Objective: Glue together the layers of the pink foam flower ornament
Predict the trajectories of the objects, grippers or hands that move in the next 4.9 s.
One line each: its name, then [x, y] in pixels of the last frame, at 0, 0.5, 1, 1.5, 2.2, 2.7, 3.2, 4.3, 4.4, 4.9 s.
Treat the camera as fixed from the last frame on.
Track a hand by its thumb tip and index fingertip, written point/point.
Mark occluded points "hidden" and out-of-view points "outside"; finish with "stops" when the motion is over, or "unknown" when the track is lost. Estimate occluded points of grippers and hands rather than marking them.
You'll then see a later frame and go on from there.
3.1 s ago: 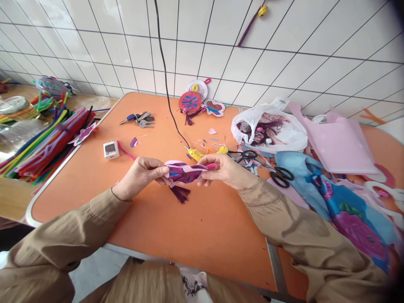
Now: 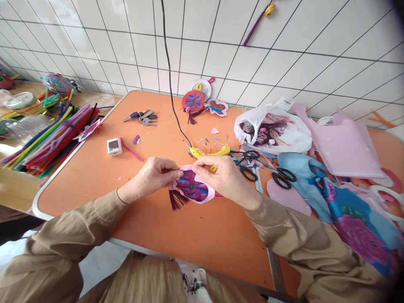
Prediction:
pink and purple foam flower ornament with tassel: [193, 185] [195, 181] [198, 182] [195, 179] [188, 192] [147, 177] [177, 187] stops
yellow hot glue gun: [202, 156] [202, 156] [202, 156] [202, 156] [202, 156] [202, 156] hidden [251, 132] [238, 149] [207, 170]
left hand: [185, 173]/[176, 183] [173, 160]/[176, 155] [190, 166]/[194, 170] [188, 159]/[189, 168] [191, 169]/[181, 174] [149, 159]/[150, 163] [179, 174]/[182, 171] [175, 169]/[180, 171] [174, 170]/[177, 174] [174, 172]/[175, 176]
right hand: [191, 166]/[193, 176] [195, 162]/[200, 172] [196, 161]/[199, 172] [197, 166]/[204, 172] [202, 158]/[208, 171] [202, 170]/[199, 171] unknown

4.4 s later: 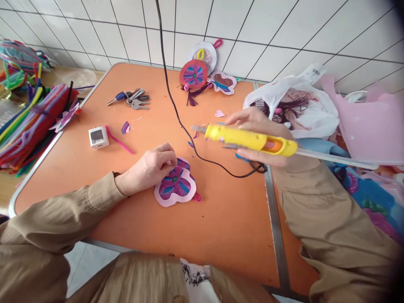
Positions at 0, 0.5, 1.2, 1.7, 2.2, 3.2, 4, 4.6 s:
pink and purple foam flower ornament with tassel: [175, 183] [177, 183] [176, 184] [175, 184] [176, 182] [176, 181] [177, 179] [171, 190]
yellow hot glue gun: [251, 140] [209, 164] [205, 161] [204, 160] [209, 160] [216, 160] [215, 156] [215, 156]
left hand: [171, 164]/[174, 168] [171, 166]/[172, 171] [170, 166]/[173, 171] [170, 166]/[173, 171] [171, 162]/[177, 161] [171, 161]/[175, 157] [170, 160]/[172, 155] [164, 167]/[164, 161]
right hand: [235, 147]/[229, 140] [210, 172]/[224, 168] [203, 172]/[227, 168] [205, 173]/[229, 166] unknown

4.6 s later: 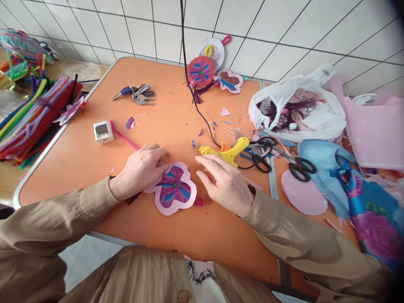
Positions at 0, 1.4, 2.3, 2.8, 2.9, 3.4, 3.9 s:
pink and purple foam flower ornament with tassel: [175, 187] [189, 191] [197, 186] [196, 178] stops
left hand: [168, 163]/[168, 157] [179, 178]/[174, 175] [187, 164]/[181, 178] [184, 162]/[186, 169] [184, 162]/[186, 169] [184, 161]/[183, 168] [186, 160]/[187, 168]
right hand: [201, 169]/[192, 160] [192, 169]/[193, 165] [210, 151]/[198, 161] [194, 173]/[191, 166] [205, 177]/[194, 160] [298, 112]/[279, 144] [226, 154]/[218, 125]

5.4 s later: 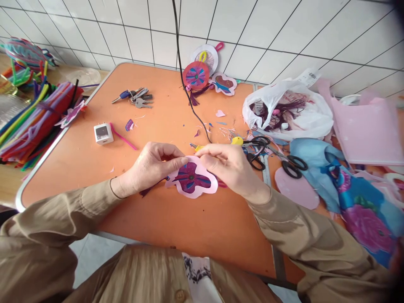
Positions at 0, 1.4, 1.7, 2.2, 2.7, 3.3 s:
pink and purple foam flower ornament with tassel: [192, 178] [192, 175] [189, 172] [190, 172] [190, 174] [190, 169]
left hand: [197, 160]/[185, 170] [194, 166]/[184, 166] [194, 159]/[181, 169] [174, 135]/[191, 165] [167, 130]/[173, 151] [190, 156]/[185, 165]
right hand: [195, 154]/[197, 168] [193, 165]/[206, 173] [196, 165]/[210, 173] [199, 165]/[218, 171] [198, 167]/[218, 171] [203, 157]/[197, 153]

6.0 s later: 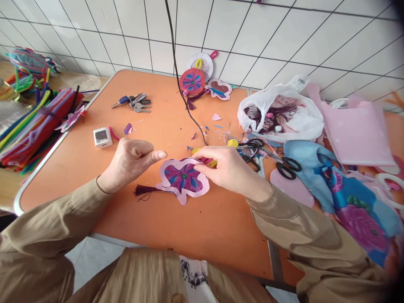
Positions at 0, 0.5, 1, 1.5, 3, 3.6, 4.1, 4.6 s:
left hand: [167, 149]/[155, 163] [157, 145]/[154, 159] [181, 171]/[174, 176] [185, 172]/[177, 177] [188, 170]/[185, 168] [187, 168]/[183, 175] [187, 165]/[186, 170] [184, 162]/[181, 171]
right hand: [195, 163]/[193, 168] [193, 166]/[191, 168] [191, 167]/[187, 164] [192, 164]/[185, 158] [190, 161]/[196, 168] [190, 162]/[197, 167] [192, 161]/[202, 164] [195, 159]/[196, 143]

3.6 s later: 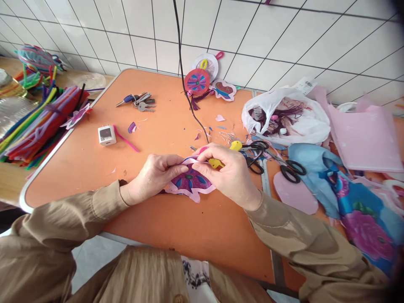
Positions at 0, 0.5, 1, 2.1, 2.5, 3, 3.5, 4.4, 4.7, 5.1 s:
pink and purple foam flower ornament with tassel: [190, 178] [190, 178] [190, 176] [188, 171] [192, 175] [190, 183] [185, 178] [183, 180] [183, 181] [185, 185]
left hand: [190, 168]/[186, 174] [191, 165]/[189, 170] [188, 162]/[184, 171] [186, 152]/[181, 164] [192, 155]/[186, 165] [192, 162]/[183, 172] [190, 166]/[188, 166] [188, 161]/[184, 171] [189, 162]/[185, 171] [190, 163]/[182, 177]
right hand: [194, 162]/[201, 167] [196, 161]/[206, 164] [198, 159]/[200, 143] unknown

